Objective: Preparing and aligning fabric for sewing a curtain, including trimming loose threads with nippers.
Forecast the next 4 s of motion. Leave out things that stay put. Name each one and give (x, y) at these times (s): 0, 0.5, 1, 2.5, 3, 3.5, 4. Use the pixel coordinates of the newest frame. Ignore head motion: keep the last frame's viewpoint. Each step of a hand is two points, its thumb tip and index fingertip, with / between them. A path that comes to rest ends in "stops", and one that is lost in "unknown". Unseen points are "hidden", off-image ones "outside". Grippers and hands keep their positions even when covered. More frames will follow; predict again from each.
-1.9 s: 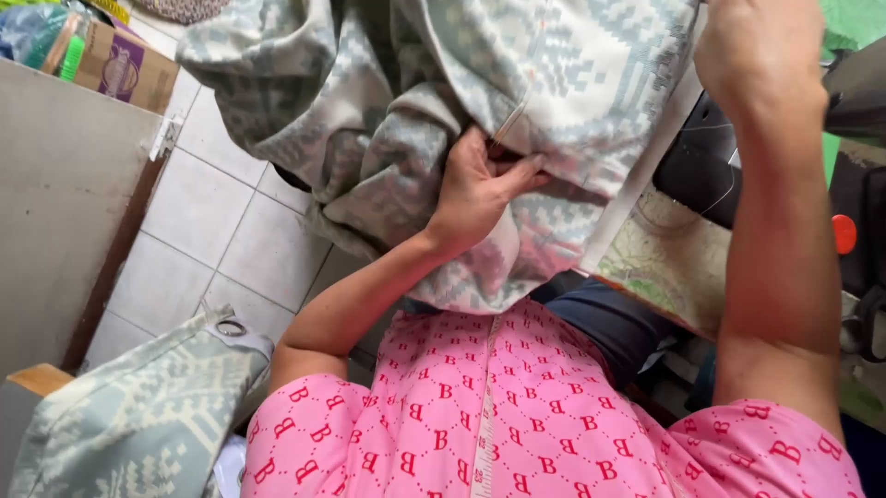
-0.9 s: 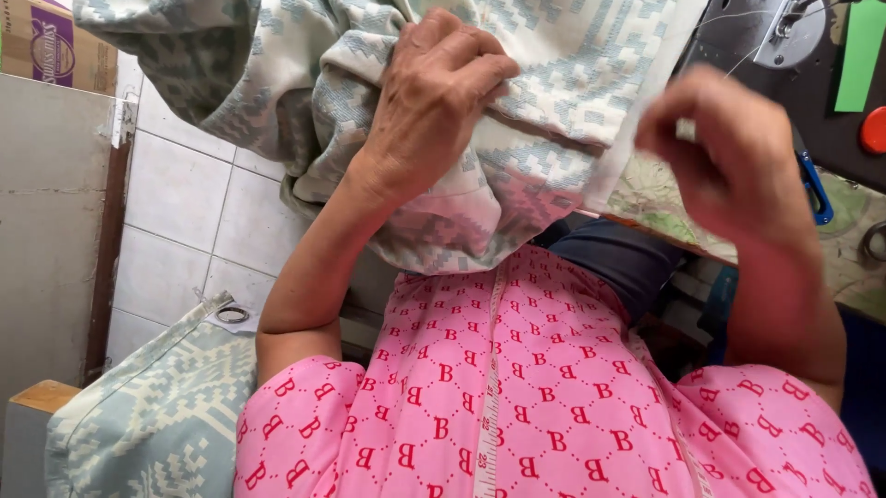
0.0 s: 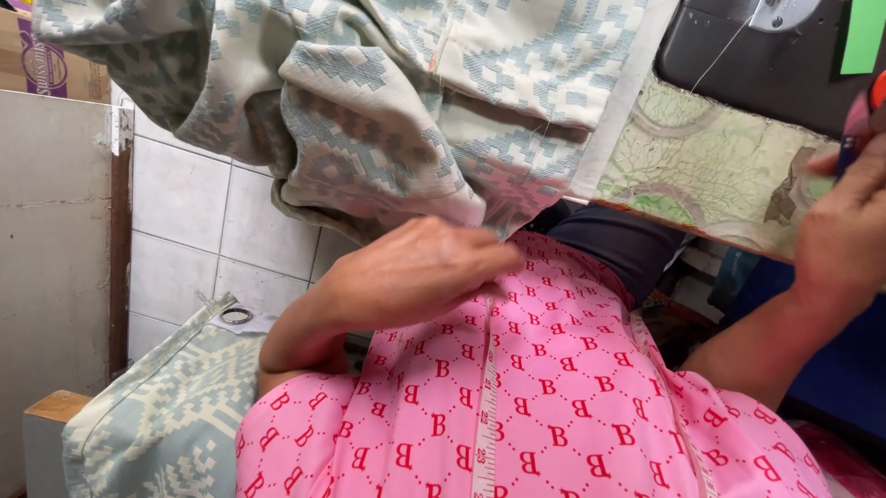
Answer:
pale blue and cream patterned curtain fabric: (381, 90) (390, 88) (393, 88) (393, 87) (376, 100) stops
blue thread nippers: (851, 138) (707, 128) (627, 126) (581, 120) (571, 103) (613, 70) (591, 82)
left hand: (467, 268)/(485, 275) (543, 95)/(542, 107) (570, 121)/(528, 108) (560, 118)/(569, 120) (456, 137)/(481, 122) (482, 46)/(471, 62) (449, 106)/(436, 109)
right hand: outside/(822, 157) (676, 130)/(693, 107) (600, 129)/(616, 109) (579, 125)/(583, 130) (534, 98)/(563, 62) (588, 61)/(604, 50) (557, 84)/(580, 64)

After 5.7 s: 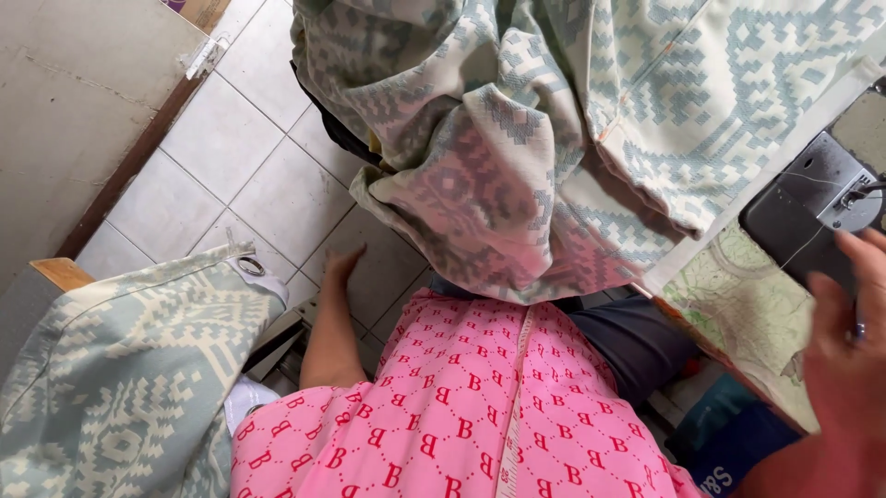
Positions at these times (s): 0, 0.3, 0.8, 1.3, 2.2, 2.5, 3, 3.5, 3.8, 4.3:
pale blue and cream patterned curtain fabric: (554, 131) (554, 131) (511, 132) (570, 154) (584, 161) (580, 139) (573, 128) (563, 126) stops
left hand: (347, 242)/(331, 251) (331, 156)/(302, 143) (378, 109)/(373, 103) (408, 109)/(424, 60) (759, 107)/(767, 102) (657, 192)/(654, 183) (607, 191)/(617, 194) (623, 192)/(632, 186) (626, 189)/(631, 185) (629, 186)/(631, 188)
right hand: (801, 264)/(811, 223) (626, 120)/(646, 46) outside unknown

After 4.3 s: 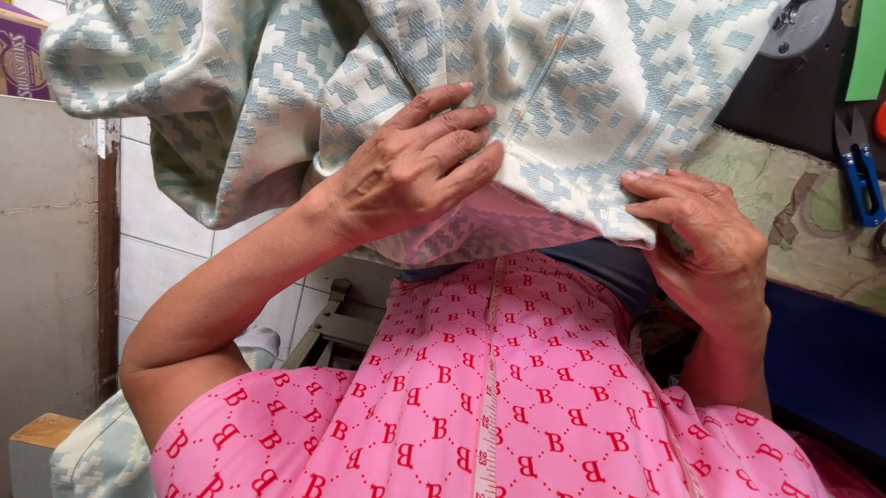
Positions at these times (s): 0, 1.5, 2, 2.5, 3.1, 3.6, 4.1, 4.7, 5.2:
pale blue and cream patterned curtain fabric: (401, 97) (410, 111) (428, 95) (457, 109) (513, 169) (519, 166) (551, 141) (591, 118) (608, 115)
left hand: (494, 144)/(496, 147) (527, 101)/(518, 103) (506, 142)/(503, 145) (534, 113)/(538, 139) (751, 65)/(711, 82) (745, 96)/(719, 77) (724, 47)/(731, 22) (781, 54)/(795, 45) (798, 39)/(805, 37)
right hand: (630, 215)/(632, 212) (642, 181)/(701, 100) (641, 177)/(653, 122) (690, 125)/(692, 94) (749, 316)/(771, 276) outside (781, 98)/(795, 65) (795, 67)/(807, 55) unknown

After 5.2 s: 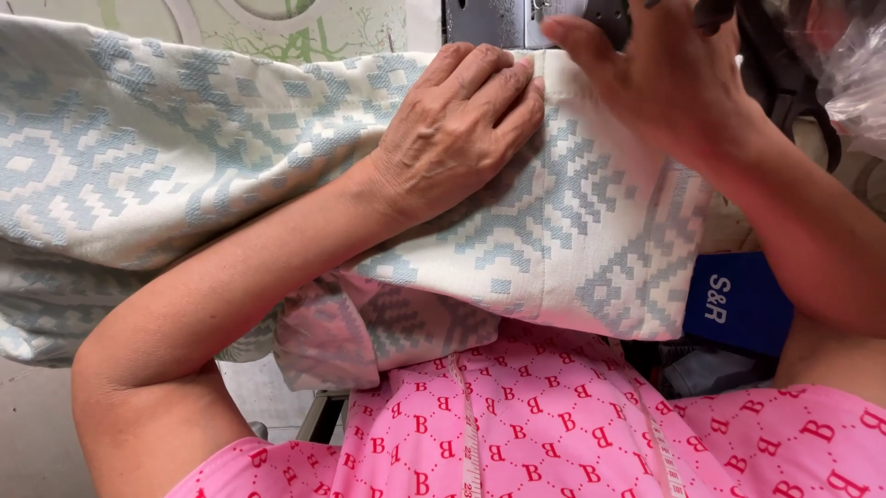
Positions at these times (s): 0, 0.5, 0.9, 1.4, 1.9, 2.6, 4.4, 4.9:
pale blue and cream patterned curtain fabric: (374, 214) (369, 209) (369, 210) (356, 205) (369, 204) (374, 196) (385, 206) (383, 210)
left hand: (529, 84)/(534, 79) (536, 80)/(546, 69) (541, 78)/(542, 71) (539, 79)/(530, 72) (537, 57)/(529, 59) (546, 50)/(536, 55) (555, 65)/(560, 56) (551, 70)/(558, 64)

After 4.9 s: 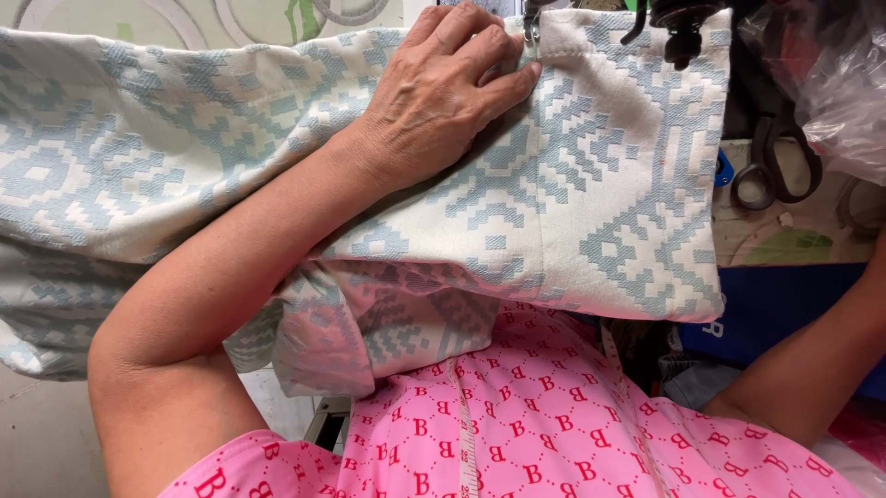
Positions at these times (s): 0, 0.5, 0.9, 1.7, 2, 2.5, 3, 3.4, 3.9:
pale blue and cream patterned curtain fabric: (374, 208) (363, 193) (365, 185) (366, 186) (367, 194) (359, 190) (364, 183) (370, 169) (354, 164)
left hand: (527, 71)/(532, 65) (512, 112)/(530, 88) (502, 127)/(530, 94) (506, 127)/(535, 92) (508, 123)/(532, 91) (524, 121)/(531, 115) (509, 171)/(524, 132) (506, 164)/(520, 137) (502, 132)/(517, 104)

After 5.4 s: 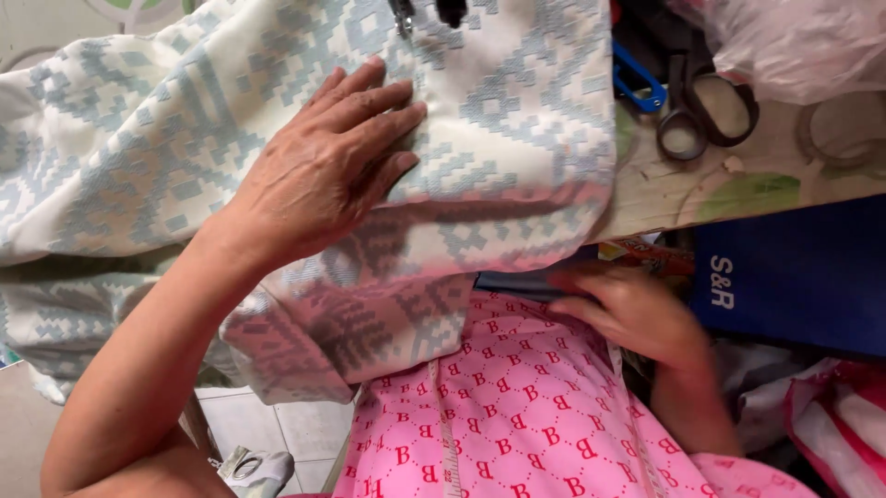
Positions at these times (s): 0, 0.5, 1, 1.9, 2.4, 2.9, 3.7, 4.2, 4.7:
pale blue and cream patterned curtain fabric: (353, 194) (361, 205) (337, 241) (256, 226) (253, 193) (259, 203) (278, 238) (280, 259) (284, 285)
left hand: (415, 161)/(423, 106) (406, 168)/(429, 103) (404, 217)/(425, 121) (397, 204)/(395, 181) (381, 190)/(389, 167) (370, 192)/(389, 167) (372, 199)/(392, 177) (378, 202)/(392, 176) (400, 238)/(403, 216)
right hand: (553, 317)/(547, 290) (515, 370)/(515, 369) (553, 366)/(539, 335) (402, 144)/(380, 115) (398, 145)/(394, 126) (399, 140)/(395, 130) (407, 147)/(397, 135) (410, 143)/(404, 133) unknown

